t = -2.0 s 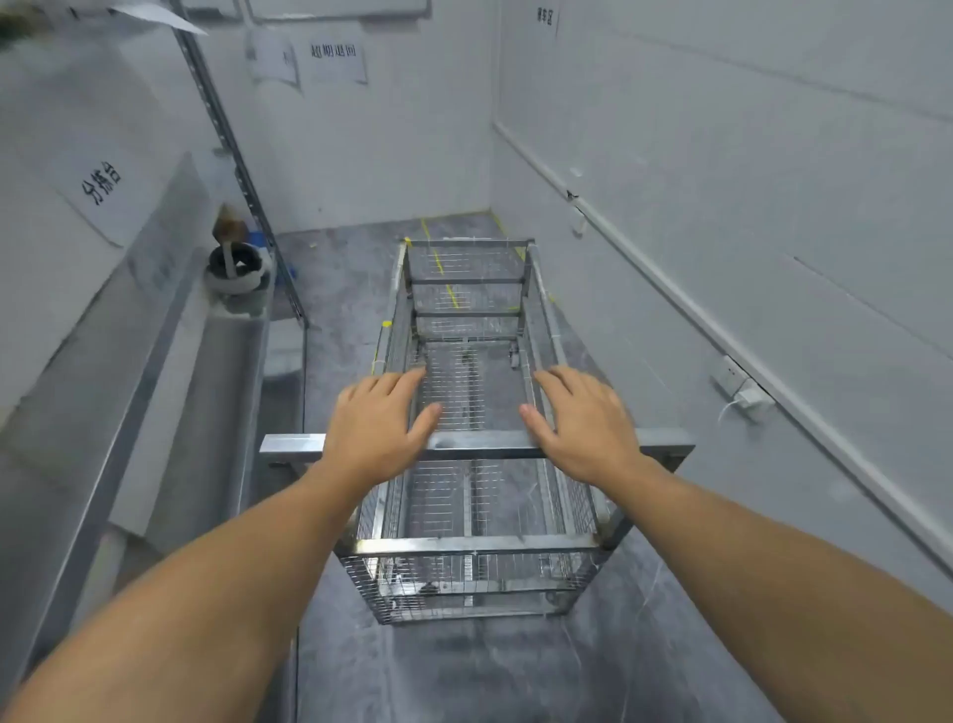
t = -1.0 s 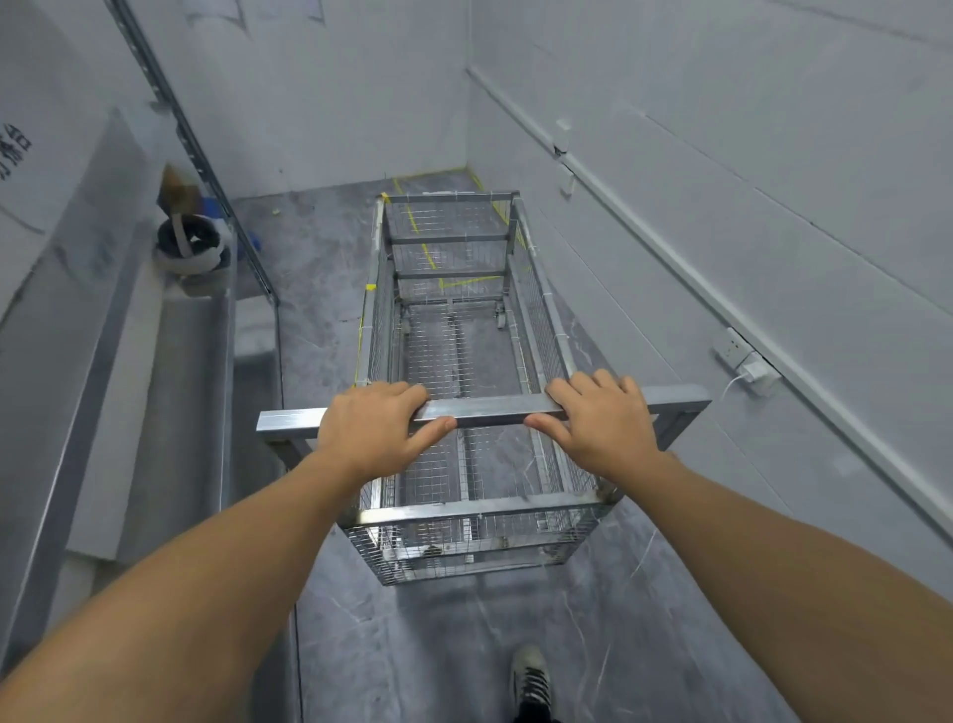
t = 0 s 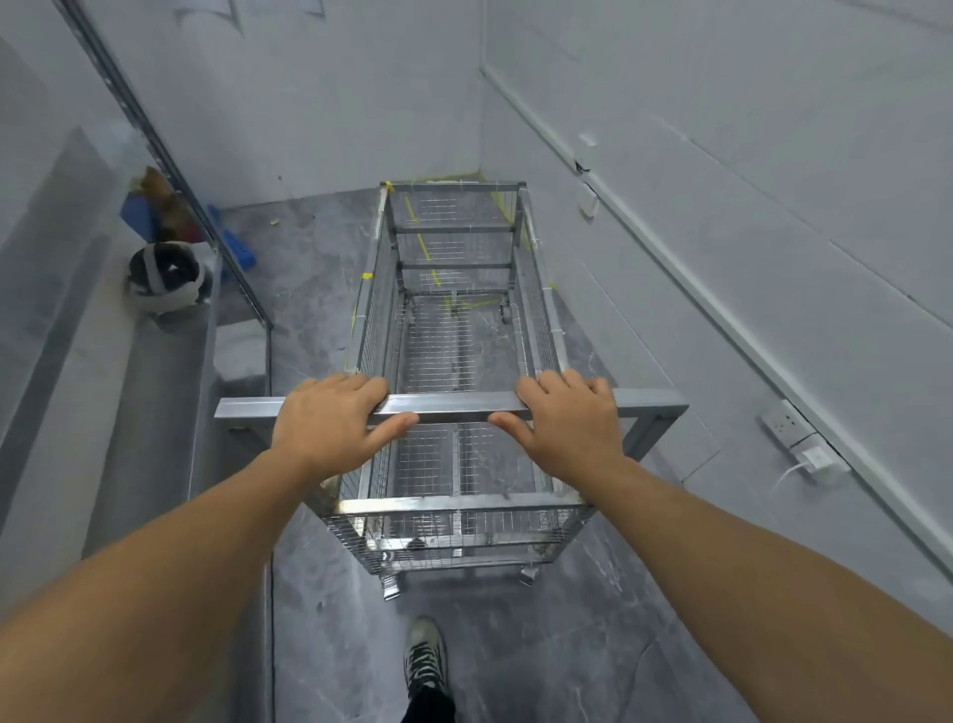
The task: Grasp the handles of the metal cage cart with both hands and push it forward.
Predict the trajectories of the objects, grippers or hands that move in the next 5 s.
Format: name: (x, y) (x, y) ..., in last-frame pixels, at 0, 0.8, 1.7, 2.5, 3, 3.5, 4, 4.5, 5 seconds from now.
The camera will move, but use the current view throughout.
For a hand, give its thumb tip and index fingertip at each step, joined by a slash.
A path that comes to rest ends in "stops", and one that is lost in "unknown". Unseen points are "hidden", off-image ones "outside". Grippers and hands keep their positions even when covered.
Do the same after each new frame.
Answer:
metal wire cage cart: (457, 373) (421, 244) (430, 143) (433, 85) (441, 61) (432, 47) (437, 43) stops
left hand: (412, 412)/(369, 413) (412, 272)/(381, 278) (406, 162)/(382, 167) (420, 102)/(402, 105) (428, 77)/(409, 82) (425, 61)/(408, 68) (425, 58)/(409, 59) (432, 57)/(415, 60) (424, 55)/(408, 61)
right hand: (496, 409)/(531, 399) (477, 275)/(507, 276) (454, 165)/(475, 173) (459, 106)/(475, 115) (463, 81)/(478, 91) (457, 64)/(472, 73) (458, 65)/(472, 66) (463, 65)/(478, 67) (455, 63)/(470, 68)

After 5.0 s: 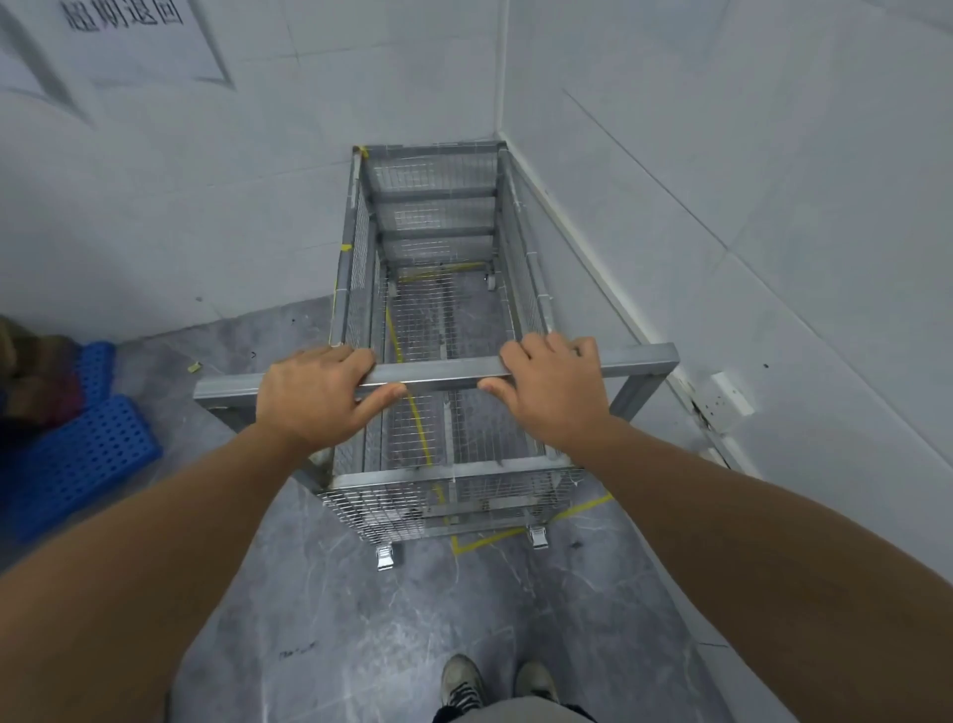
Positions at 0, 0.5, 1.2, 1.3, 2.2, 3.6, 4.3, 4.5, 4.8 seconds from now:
metal wire cage cart: (445, 343) (439, 343) (450, 341) (447, 344) (397, 352) (359, 352) (347, 348) stops
left hand: (403, 381)/(360, 382) (405, 381)/(361, 382) (403, 380)/(359, 384) (403, 382)/(361, 384) (349, 391)/(332, 374) (305, 393)/(276, 381) stops
right hand: (486, 374)/(520, 365) (489, 372)/(524, 363) (488, 372)/(523, 365) (487, 373)/(521, 365) (453, 384)/(486, 365) (347, 383)/(389, 374) stops

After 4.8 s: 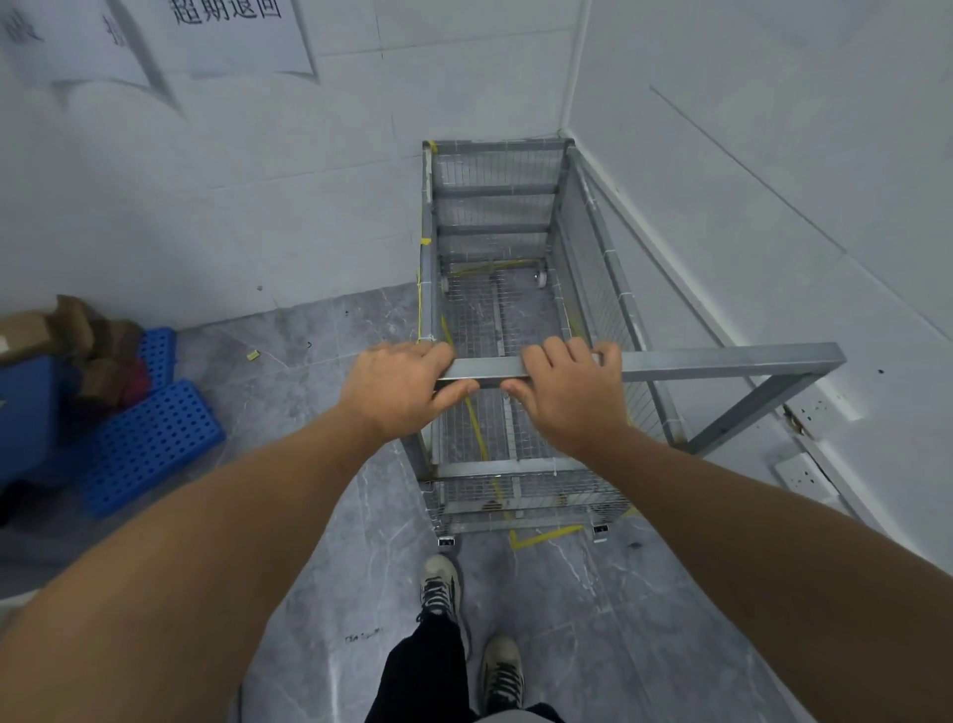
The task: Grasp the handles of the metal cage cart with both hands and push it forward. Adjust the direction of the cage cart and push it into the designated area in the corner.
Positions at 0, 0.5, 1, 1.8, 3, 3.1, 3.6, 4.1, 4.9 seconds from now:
metal wire cage cart: (506, 337) (492, 339) (472, 334) (474, 318) (499, 319) (501, 320) (501, 314) (544, 303) (640, 282)
left hand: (473, 379)/(438, 370) (471, 378)/(436, 372) (448, 377)/(475, 351) (461, 369)/(482, 357) (494, 377)/(509, 350) (488, 379)/(507, 350) (488, 384)/(505, 355) (564, 370)/(576, 344) (669, 341)/(670, 313)
right hand: (509, 373)/(541, 367) (509, 374)/(543, 362) (527, 366)/(555, 355) (613, 339)/(691, 343) (670, 324)/(748, 360) (677, 326)/(752, 362) (686, 326)/(764, 359) (740, 306)/(815, 337) (805, 265)/(873, 284)

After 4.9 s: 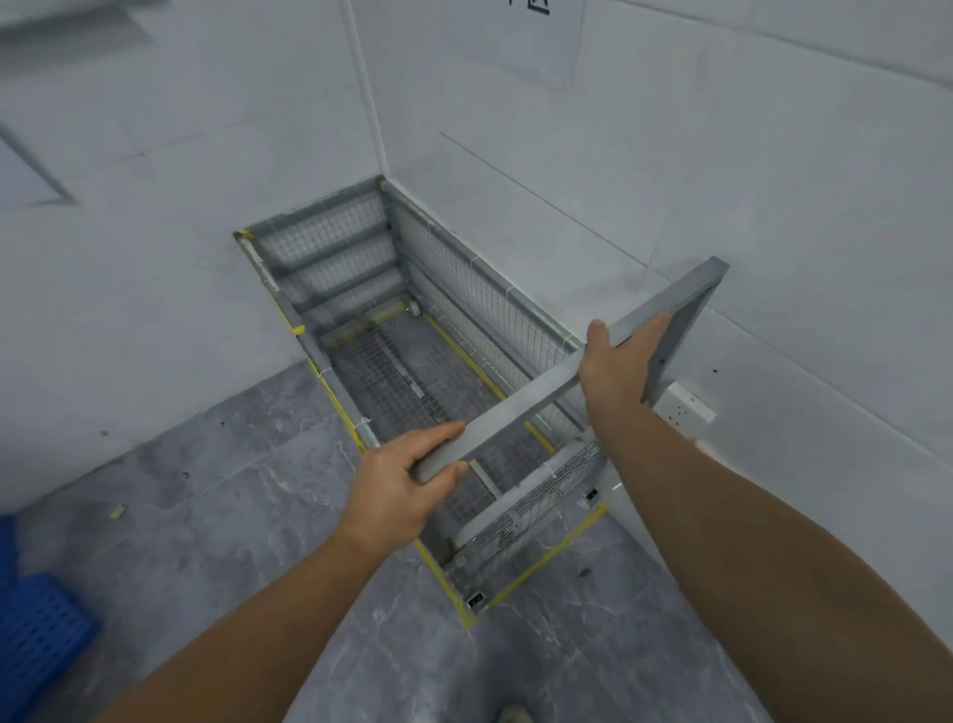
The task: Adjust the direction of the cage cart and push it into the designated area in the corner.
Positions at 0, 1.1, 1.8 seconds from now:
metal wire cage cart: (432, 388) (497, 394) (552, 348)
left hand: (464, 464)/(462, 425) (547, 409)/(517, 384) (557, 395)/(509, 407)
right hand: (595, 315)/(664, 313) (606, 334)/(602, 333) (619, 338)/(621, 321)

